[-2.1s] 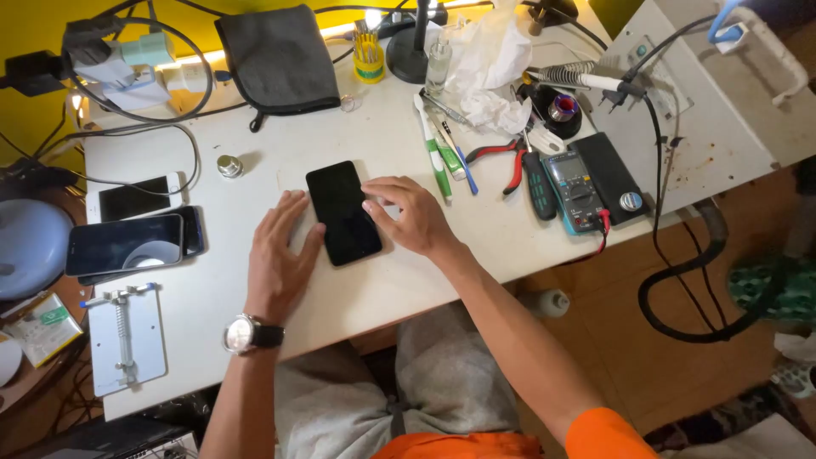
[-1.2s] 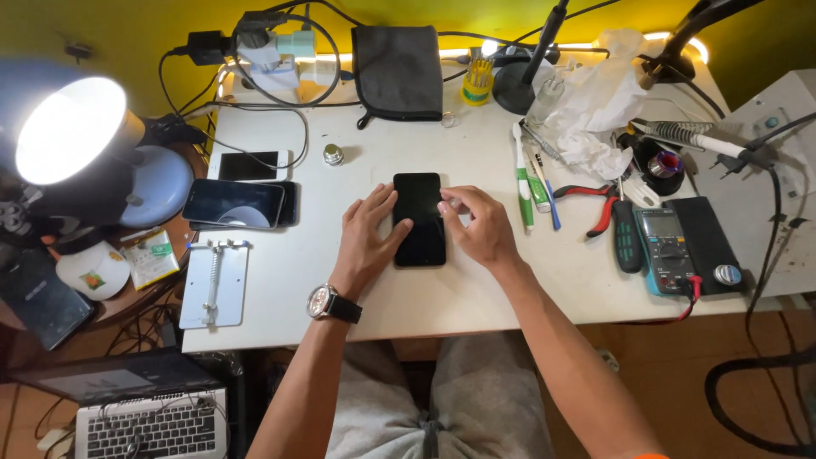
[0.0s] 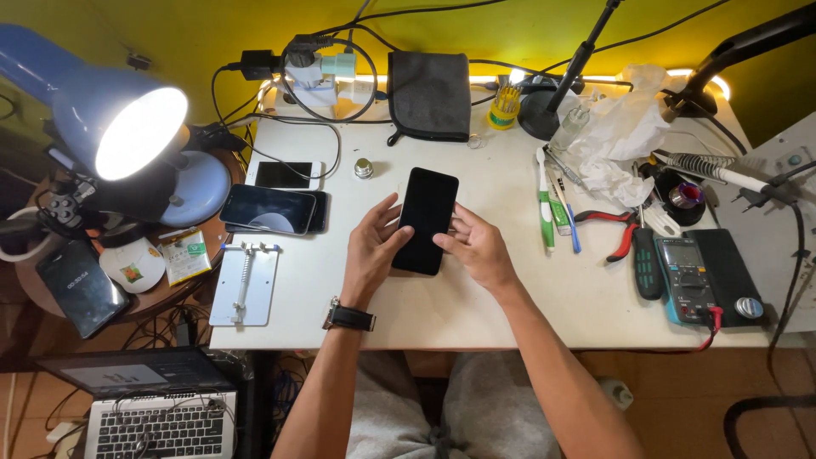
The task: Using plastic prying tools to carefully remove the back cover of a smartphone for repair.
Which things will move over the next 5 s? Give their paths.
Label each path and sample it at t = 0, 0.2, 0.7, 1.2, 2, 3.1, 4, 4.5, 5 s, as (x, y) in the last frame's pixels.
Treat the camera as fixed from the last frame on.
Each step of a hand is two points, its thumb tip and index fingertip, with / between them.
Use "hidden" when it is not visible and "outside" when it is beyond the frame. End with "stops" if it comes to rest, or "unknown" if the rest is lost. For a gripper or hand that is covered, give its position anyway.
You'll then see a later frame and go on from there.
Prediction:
smartphone with black screen and silver back: (425, 221) (429, 225) (440, 225) (441, 226) (434, 240) (418, 235) (417, 235) (403, 233) (427, 226)
flat metal pry tool with green and white label: (558, 210) (558, 210) (558, 210) (558, 210) (558, 210) (558, 210) (558, 210) (558, 184) (537, 201)
left hand: (410, 230)/(393, 195) (416, 224)/(407, 202) (424, 224)/(414, 209) (423, 228)/(415, 212) (439, 239)/(417, 205) (417, 212)/(420, 209) (408, 211)/(422, 208) (370, 205)/(417, 199) (394, 209)/(417, 221)
right hand: (435, 238)/(445, 197) (447, 230)/(451, 201) (466, 219)/(454, 212) (468, 220)/(455, 212) (439, 238)/(431, 235) (511, 218)/(504, 209) (552, 217)/(563, 212) (556, 212)/(563, 212) (554, 209)/(559, 198)

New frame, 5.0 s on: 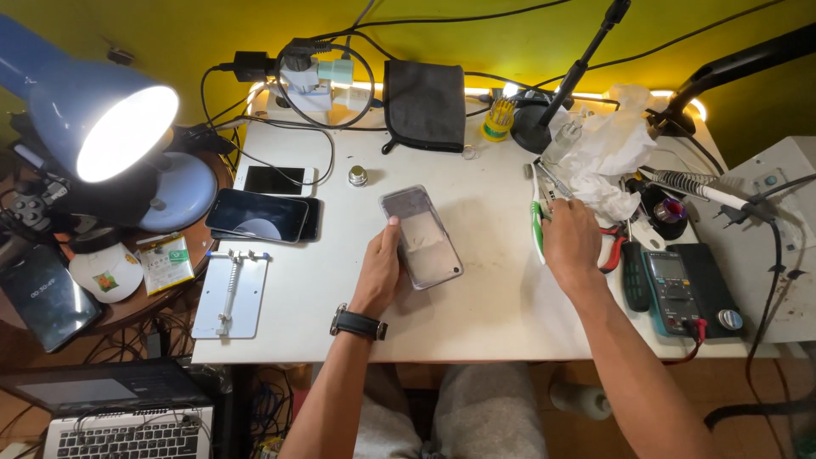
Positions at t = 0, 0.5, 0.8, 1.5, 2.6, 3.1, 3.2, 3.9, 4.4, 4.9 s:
smartphone with black screen and silver back: (422, 237) (395, 239) (395, 240) (410, 246) (417, 244) (399, 244) (402, 245) (405, 247) (408, 252) (408, 253)
flat metal pry tool with green and white label: (533, 214) (509, 234) (489, 251) (478, 243) (499, 222) (459, 235) (459, 238) (470, 242) (477, 258) (476, 260)
left hand: (393, 220)/(414, 232) (385, 214)/(398, 209) (385, 214)/(402, 207) (407, 215)/(397, 205) (423, 230)/(375, 201) (389, 215)/(389, 208) (393, 216)/(389, 210) (402, 219)/(391, 210) (405, 224)/(388, 210) (406, 226)/(393, 212)
right hand: (548, 223)/(553, 212) (570, 212)/(566, 203) (494, 239)/(486, 228) (452, 244)/(463, 235) (496, 226)/(493, 233) (432, 234)/(424, 231) (428, 240)/(429, 233) (433, 245)/(437, 242) (434, 254)/(431, 249) (429, 257)/(423, 253)

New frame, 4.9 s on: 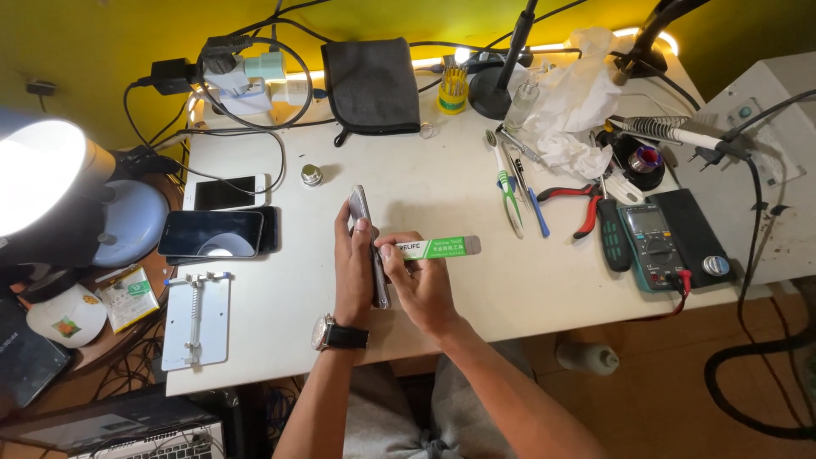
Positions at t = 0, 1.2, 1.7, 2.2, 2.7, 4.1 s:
smartphone with black screen and silver back: (371, 247) (377, 250) (374, 250) (321, 250) (299, 258) (362, 244)
flat metal pry tool with green and white label: (431, 249) (433, 279) (431, 285) (425, 285) (416, 288) (430, 254)
left hand: (360, 221)/(351, 207) (368, 223)/(348, 202) (362, 222)/(348, 205) (311, 218)/(330, 208) (274, 226)/(317, 210) (346, 217)/(357, 202)
right hand: (388, 251)/(383, 246) (397, 261)/(387, 251) (402, 267)/(383, 252) (395, 267)/(380, 248) (391, 268)/(374, 254) (390, 249)/(383, 245)

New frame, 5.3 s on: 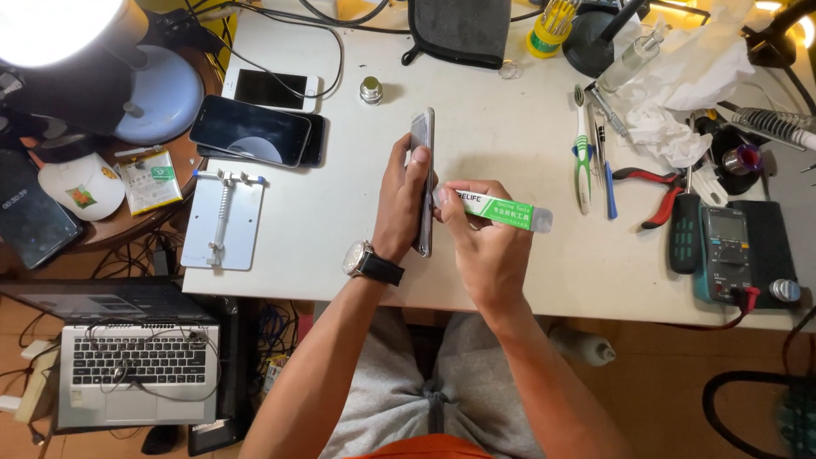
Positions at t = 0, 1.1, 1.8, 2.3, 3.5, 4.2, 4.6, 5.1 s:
flat metal pry tool with green and white label: (495, 209) (491, 206) (501, 201) (502, 201) (508, 202) (516, 178) (514, 196) (511, 179)
left hand: (422, 148)/(422, 139) (415, 149)/(425, 139) (423, 151)/(426, 138) (424, 152)/(429, 138) (438, 153)/(437, 142) (442, 151)/(435, 137) (432, 148)/(435, 141) (432, 145)/(437, 137)
right hand: (446, 190)/(451, 187) (442, 186)/(442, 180) (447, 187)/(448, 180) (449, 187)/(447, 183) (456, 186)/(457, 181) (462, 179)/(464, 180) (466, 179)/(463, 176) (460, 170)/(458, 171)

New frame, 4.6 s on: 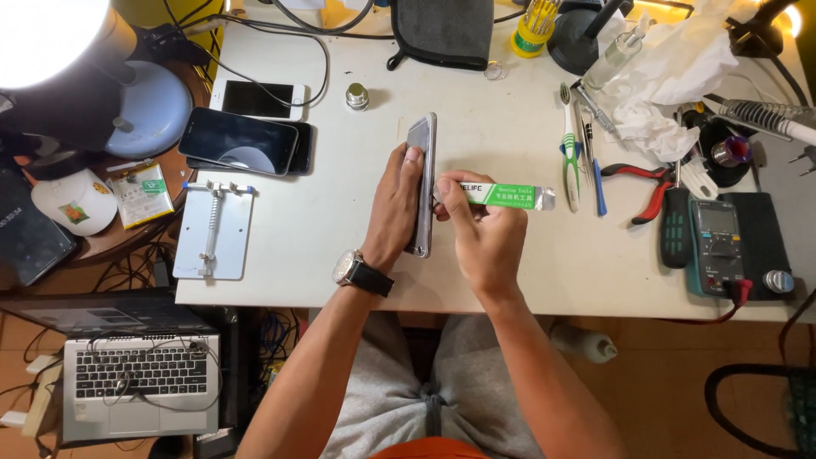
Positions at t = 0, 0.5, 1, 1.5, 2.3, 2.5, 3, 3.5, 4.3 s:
flat metal pry tool with green and white label: (495, 195) (493, 179) (498, 175) (500, 169) (504, 156) (503, 160) (500, 163) (496, 171) (485, 171)
right hand: (446, 180)/(445, 177) (442, 171)/(441, 172) (447, 169)/(444, 171) (446, 163)/(446, 163) (449, 152)/(446, 156) (448, 153)/(445, 156) (448, 155)/(445, 158) (450, 160)/(451, 161) (446, 155)/(450, 154)

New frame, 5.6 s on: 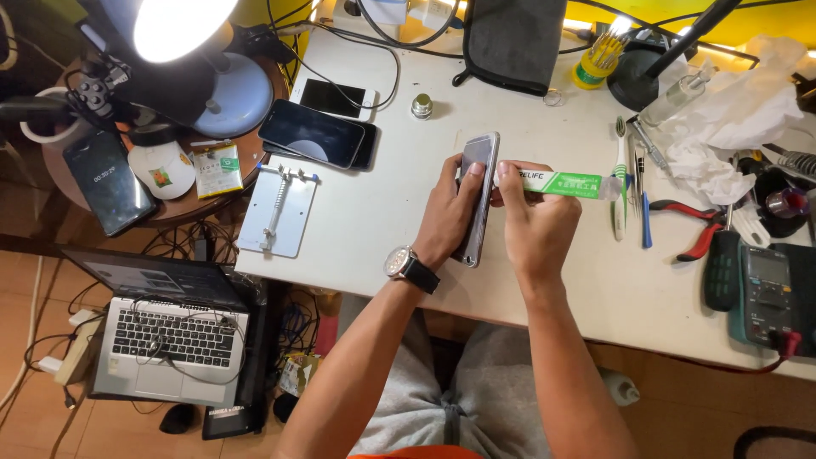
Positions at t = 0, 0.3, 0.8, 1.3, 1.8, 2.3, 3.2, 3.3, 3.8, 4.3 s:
flat metal pry tool with green and white label: (557, 184) (561, 184) (563, 187) (559, 186) (550, 201) (558, 181) (560, 191) (569, 186) (569, 184) (579, 180)
left hand: (479, 162)/(472, 159) (481, 165)/(473, 158) (482, 165)/(478, 156) (472, 162)/(476, 157) (486, 165)/(481, 156) (475, 166)/(489, 159) (493, 169)/(484, 158) (488, 170)/(485, 157) (495, 170)/(496, 159) (494, 171)/(498, 162)
right hand: (507, 163)/(503, 167) (510, 165)/(508, 169) (510, 166)/(507, 167) (529, 166)/(504, 166) (522, 175)/(510, 171) (528, 165)/(502, 169) (530, 171)/(514, 173) (539, 170)/(512, 175) (539, 167)/(511, 173) (547, 167)/(516, 173)

